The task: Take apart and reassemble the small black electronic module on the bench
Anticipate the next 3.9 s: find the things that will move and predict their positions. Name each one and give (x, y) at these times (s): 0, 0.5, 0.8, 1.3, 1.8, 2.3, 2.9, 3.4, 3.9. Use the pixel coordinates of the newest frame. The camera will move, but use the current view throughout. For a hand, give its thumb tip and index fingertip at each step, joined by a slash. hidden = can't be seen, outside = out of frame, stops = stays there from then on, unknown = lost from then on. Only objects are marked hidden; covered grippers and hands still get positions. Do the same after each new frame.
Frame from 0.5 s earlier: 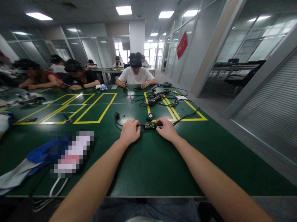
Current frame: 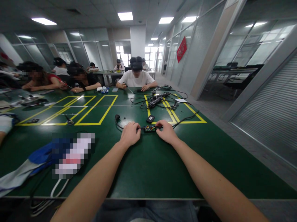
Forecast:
left hand: (139, 129)/(140, 131) (139, 129)/(140, 130) (139, 129)/(143, 128) (139, 129)/(144, 128) (140, 130)/(143, 129) (140, 130)/(144, 128) (144, 131)/(143, 132) (146, 133)/(144, 135) (144, 135)/(144, 133)

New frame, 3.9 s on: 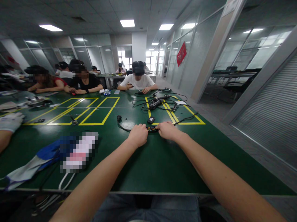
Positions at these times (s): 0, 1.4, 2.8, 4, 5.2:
power cord with inline circuit board: (152, 128) (152, 130) (151, 132) (151, 133) (151, 137)
black module bottom shell: (152, 131) (152, 132) (151, 135) (152, 136) (151, 140)
left hand: (145, 135)/(145, 134) (146, 133)/(148, 131) (148, 137)/(149, 128) (147, 137)/(149, 129) (149, 142)/(149, 136)

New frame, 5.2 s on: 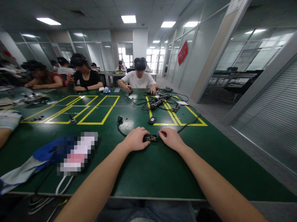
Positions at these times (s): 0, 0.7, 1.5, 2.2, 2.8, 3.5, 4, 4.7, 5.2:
left hand: (149, 142)/(150, 137) (148, 142)/(150, 134) (146, 132)/(143, 137) (146, 132)/(143, 135) (147, 132)/(142, 135) (146, 132)/(144, 134) (150, 135)/(150, 138) (146, 136)/(150, 134) (146, 135)/(150, 134)
right hand: (160, 133)/(158, 136) (156, 134)/(158, 138) (157, 133)/(158, 136) (157, 132)/(159, 136) (157, 132)/(158, 128) (156, 132)/(157, 129) (154, 131)/(157, 128) (157, 130)/(156, 127) (157, 132)/(155, 129)

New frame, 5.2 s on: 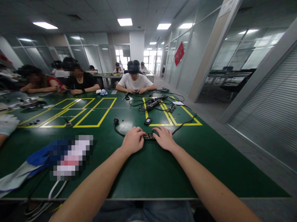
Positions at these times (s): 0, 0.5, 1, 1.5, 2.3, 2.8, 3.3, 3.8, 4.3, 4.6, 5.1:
right hand: (153, 133)/(151, 130) (153, 136)/(151, 136) (153, 136)/(151, 136) (153, 137)/(152, 137) (155, 137)/(150, 134) (155, 137)/(150, 136) (154, 137)/(152, 137) (155, 137)/(150, 138) (153, 139)/(149, 137) (153, 138)/(148, 134) (153, 139)/(149, 136)

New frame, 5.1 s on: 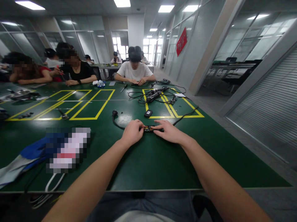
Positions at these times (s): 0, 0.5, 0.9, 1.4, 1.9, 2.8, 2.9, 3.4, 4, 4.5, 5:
black module cover with white label: (148, 113) (148, 113) (149, 114) (150, 116) (150, 126) stops
left hand: (142, 128)/(144, 129) (142, 128)/(145, 129) (143, 127)/(145, 126) (142, 125)/(144, 121) (146, 128)/(148, 122) (145, 131)/(148, 126) (145, 131)/(148, 126) (145, 130)/(148, 125) stops
right hand: (153, 132)/(149, 129) (153, 124)/(150, 119) (151, 118)/(145, 110) (149, 120)/(147, 115) (155, 131)/(149, 121) (159, 129)/(151, 126) (158, 129)/(151, 126) (158, 130)/(151, 126) (156, 131)/(151, 126) (154, 125)/(151, 126) (153, 126)/(150, 126)

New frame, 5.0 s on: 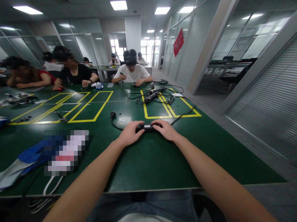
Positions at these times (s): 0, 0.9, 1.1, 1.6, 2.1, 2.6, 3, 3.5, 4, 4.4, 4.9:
power cord with inline circuit board: (148, 128) (148, 129) (148, 129) (147, 128) (147, 125) (144, 119) (144, 113) (144, 112) (144, 116) (142, 120) (143, 125)
black module cover with white label: (148, 126) (148, 127) (148, 127) (147, 127) (146, 124) (144, 117) (143, 111) (142, 107) stops
black module bottom shell: (148, 131) (148, 131) (148, 131) (147, 131) (147, 128) (144, 120) (144, 114) stops
left hand: (143, 130)/(145, 124) (143, 132)/(146, 125) (143, 132)/(145, 125) (143, 131)/(145, 125) (142, 128)/(141, 121) (136, 121)/(139, 118) (138, 124)/(141, 123) (138, 125)/(141, 126) (137, 124)/(140, 121) (137, 125)/(136, 122) (139, 128)/(139, 127)
right hand: (152, 126)/(149, 126) (150, 132)/(149, 126) (149, 131)/(149, 126) (149, 131)/(150, 126) (151, 127)/(155, 127) (148, 117)/(151, 120) (147, 108)/(149, 114) (146, 114)/(149, 114) (148, 118)/(149, 120) (149, 117)/(148, 121) (147, 114)/(145, 118)

